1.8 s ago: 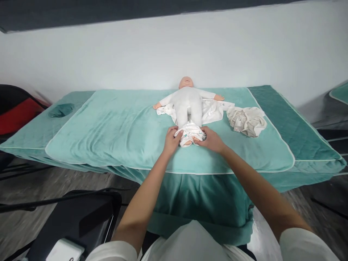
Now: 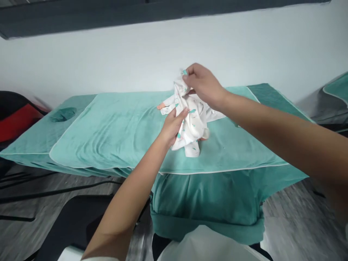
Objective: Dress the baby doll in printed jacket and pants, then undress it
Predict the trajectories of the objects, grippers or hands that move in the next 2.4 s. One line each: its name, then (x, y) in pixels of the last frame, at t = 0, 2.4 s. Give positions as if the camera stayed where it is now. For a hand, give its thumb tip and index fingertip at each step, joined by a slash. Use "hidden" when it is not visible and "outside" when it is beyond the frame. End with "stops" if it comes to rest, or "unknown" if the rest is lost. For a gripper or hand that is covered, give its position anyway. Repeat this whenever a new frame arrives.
white printed baby pants: (188, 120) (175, 132)
left hand: (187, 105)/(187, 105) (171, 121)/(167, 124)

